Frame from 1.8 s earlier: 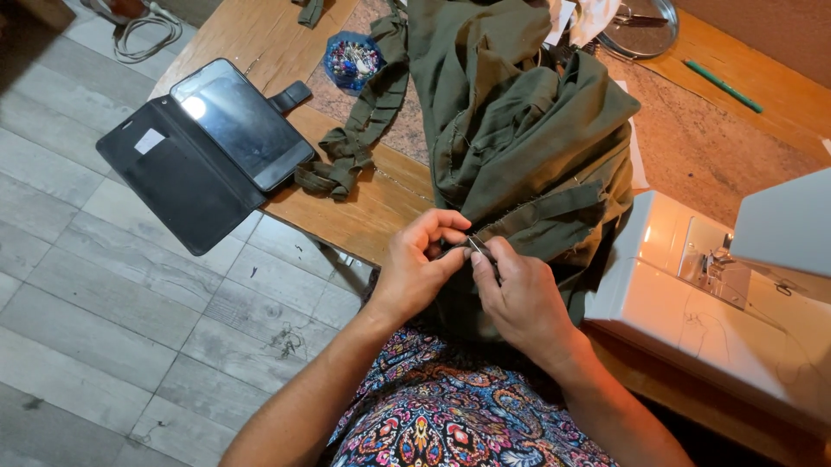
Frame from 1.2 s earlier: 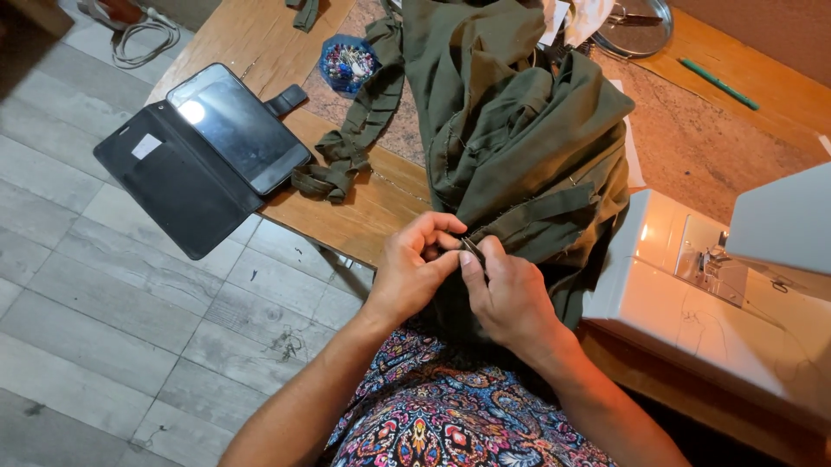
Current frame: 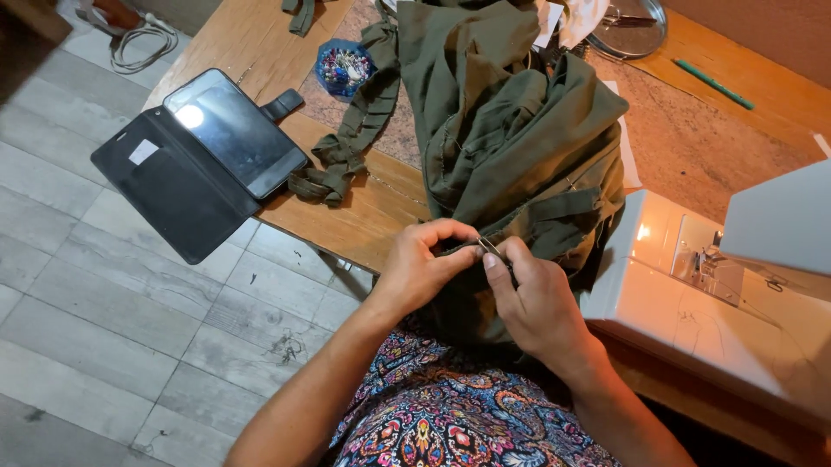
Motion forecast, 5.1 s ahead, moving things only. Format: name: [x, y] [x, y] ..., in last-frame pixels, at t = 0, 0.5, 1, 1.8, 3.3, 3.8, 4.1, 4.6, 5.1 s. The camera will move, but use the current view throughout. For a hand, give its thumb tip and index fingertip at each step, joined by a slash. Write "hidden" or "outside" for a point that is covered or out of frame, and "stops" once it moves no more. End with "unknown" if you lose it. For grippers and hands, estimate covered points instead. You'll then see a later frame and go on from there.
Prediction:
small metal thread snips: [492, 250] hidden hidden [506, 269] [504, 265] [543, 245] [598, 241] [565, 254] [575, 243]
left hand: [476, 250]/[480, 235] [480, 249]/[481, 234] [479, 246]/[479, 234] [484, 240]/[484, 227] [482, 242]/[481, 231] [482, 243]/[484, 229] [474, 283]/[462, 215] [489, 228]/[490, 219] [480, 209]/[481, 213]
right hand: [493, 254]/[491, 265] [494, 252]/[472, 280] [479, 276]/[466, 308] [505, 242]/[479, 266] [501, 236]/[479, 263] [543, 216]/[516, 240] [562, 233]/[572, 222] [533, 259]/[552, 244] [531, 244]/[569, 210]

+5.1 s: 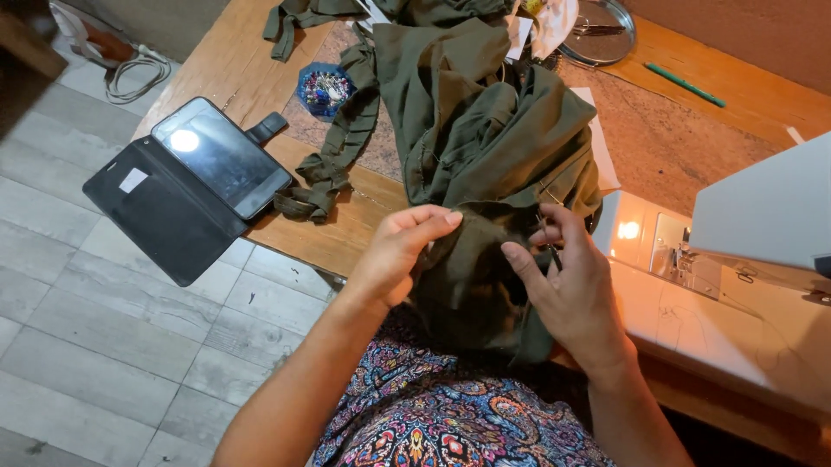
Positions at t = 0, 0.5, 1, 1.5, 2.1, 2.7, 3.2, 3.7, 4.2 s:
olive green garment: [493, 169] [492, 168] [492, 168] [492, 167] [493, 167] [492, 165] [490, 174] [487, 179] [478, 186]
small metal thread snips: [551, 244] [535, 256] [555, 272] [492, 311] [492, 308] [489, 308] [539, 261] [522, 226] [507, 181]
left hand: [457, 217]/[459, 220] [465, 257]/[467, 260] [456, 256]/[459, 258] [456, 258]/[451, 260] [458, 260]/[450, 263] [452, 257]/[450, 259] [365, 196]/[371, 196] [399, 246]/[376, 216] [343, 184]/[331, 164]
right hand: [508, 247]/[544, 213] [495, 260]/[503, 235] [527, 258]/[532, 242] [492, 281]/[463, 304] [493, 279]/[464, 300] [488, 281]/[462, 303] [498, 269]/[533, 248] [497, 225]/[520, 200] [478, 217]/[509, 161]

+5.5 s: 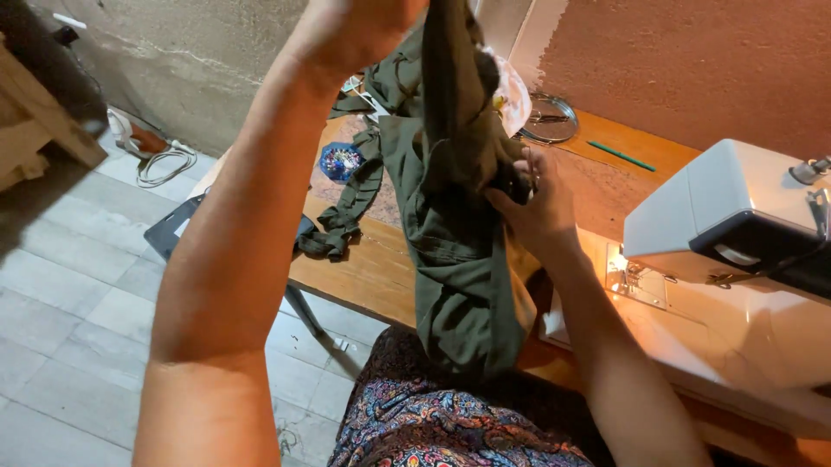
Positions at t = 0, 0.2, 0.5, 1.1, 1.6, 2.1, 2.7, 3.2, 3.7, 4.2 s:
olive green garment: [461, 201] [460, 198] [461, 193] [457, 218] [460, 219] [464, 219] [458, 227] [467, 211] [450, 202] [450, 232]
small metal thread snips: [530, 179] [551, 187] [604, 194] [590, 184] [589, 187] [609, 188] [580, 206] [593, 222] [584, 301] [599, 312]
right hand: [495, 194]/[514, 160] [530, 180]/[543, 172] [561, 187]/[573, 177] [563, 191]/[575, 173] [566, 184]/[565, 174] [596, 184]/[595, 170] [551, 213]/[553, 199] [564, 223]/[566, 216] [549, 311]/[560, 301] [562, 319]/[570, 325]

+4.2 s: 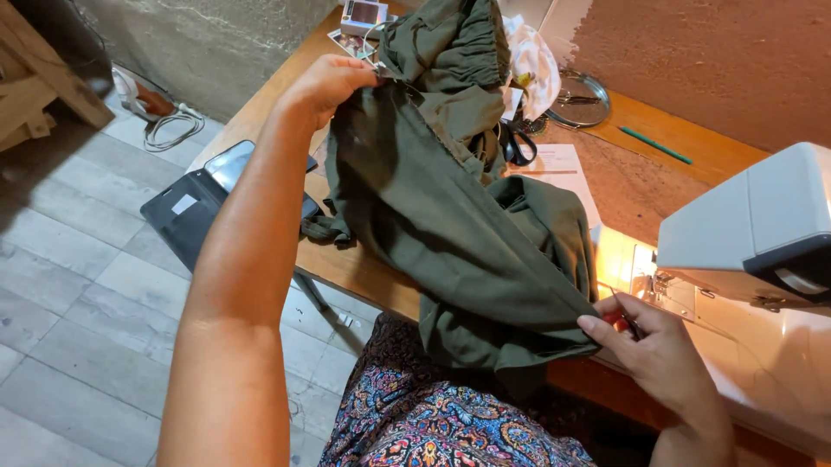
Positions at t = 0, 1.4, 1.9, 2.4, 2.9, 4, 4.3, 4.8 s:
olive green garment: [467, 221] [483, 236] [480, 232] [479, 237] [481, 236] [468, 234] [472, 235] [480, 234]
small metal thread snips: [627, 319] [548, 273] [522, 237] [527, 230] [523, 233] [498, 254] [517, 263] [476, 321]
left hand: [378, 82]/[378, 86] [434, 225]/[443, 218] [440, 237]/[448, 229] [434, 244]/[445, 239] [425, 232]/[434, 227] [358, 158]/[365, 148] [351, 159]/[357, 151] [357, 171]/[363, 160]
right hand: [584, 323]/[593, 330] [494, 272]/[503, 234] [492, 236]/[481, 236] [495, 233]/[485, 234] [493, 241]/[481, 237] [465, 280]/[466, 258] [480, 266]/[486, 256] [459, 305]/[458, 294]

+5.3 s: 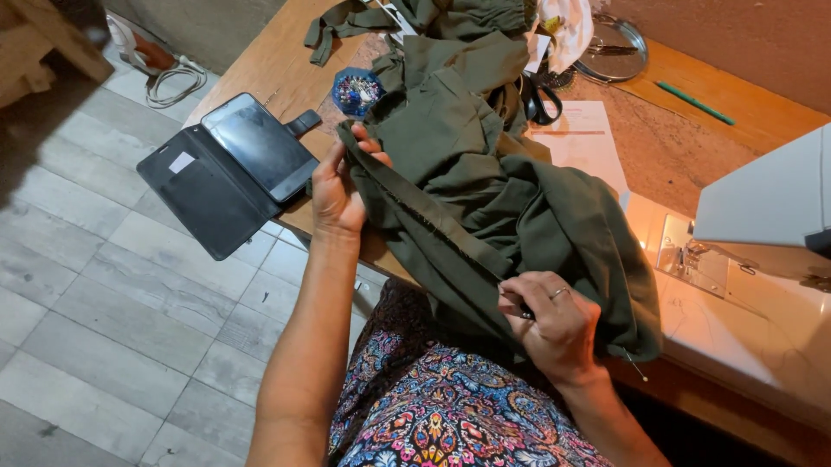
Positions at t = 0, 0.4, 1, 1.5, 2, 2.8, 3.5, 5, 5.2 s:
olive green garment: [491, 205] [488, 204] [486, 204] [485, 204] [488, 204] [476, 206] [478, 202] [471, 200] [472, 197]
small metal thread snips: [519, 306] [521, 318] [517, 320] [528, 316] [536, 322] [489, 174] [539, 164] [520, 216] [531, 198]
left hand: [344, 138]/[354, 124] [344, 134]/[355, 125] [346, 134]/[356, 126] [345, 133]/[355, 125] [353, 134]/[354, 120] [416, 168]/[422, 158] [438, 182]/[444, 173] [450, 220]/[454, 224] [458, 222]/[468, 229]
right hand: [498, 288]/[502, 286] [503, 304]/[504, 297] [499, 309]/[501, 299] [511, 302]/[512, 291] [524, 307]/[520, 295] [456, 176]/[450, 149] [505, 162]/[508, 158] [485, 225]/[489, 189] [507, 213]/[499, 199]

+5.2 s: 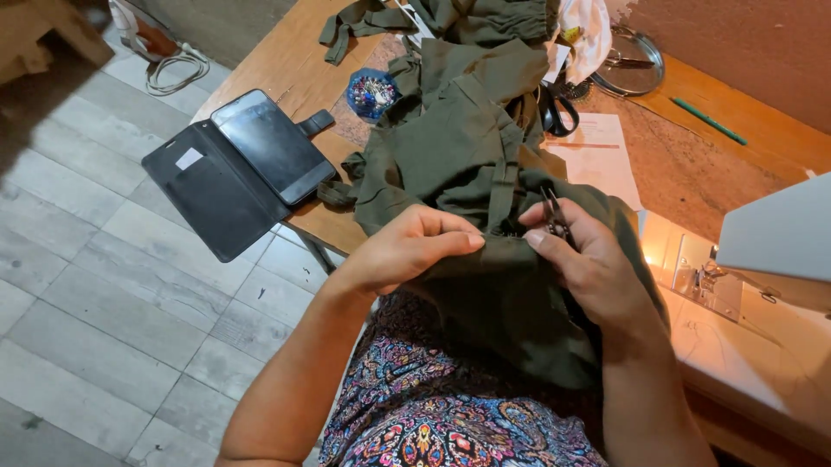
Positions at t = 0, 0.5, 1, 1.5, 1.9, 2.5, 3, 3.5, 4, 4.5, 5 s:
small metal thread snips: [556, 218] [531, 269] [532, 268] [563, 255] [540, 279] [529, 255] [524, 253] [531, 251] [553, 253] [559, 262] [556, 265]
left hand: [481, 240]/[491, 247] [491, 247]/[505, 254] [503, 257]/[509, 262] [501, 248]/[516, 241] [499, 240]/[501, 239] [499, 240]/[505, 245] [499, 243]/[503, 248] [501, 244]/[509, 248] [502, 248]/[512, 253] [509, 260]/[506, 267] [509, 260]/[523, 257]
right hand: [530, 232]/[522, 216] [537, 279]/[532, 298] [523, 274]/[536, 303] [532, 272]/[538, 263] [508, 286]/[510, 266] [528, 265]/[525, 273] [524, 263]/[523, 270] [526, 259]/[525, 265] [526, 257]/[532, 247] [532, 245]/[534, 247] [521, 245]/[518, 241]

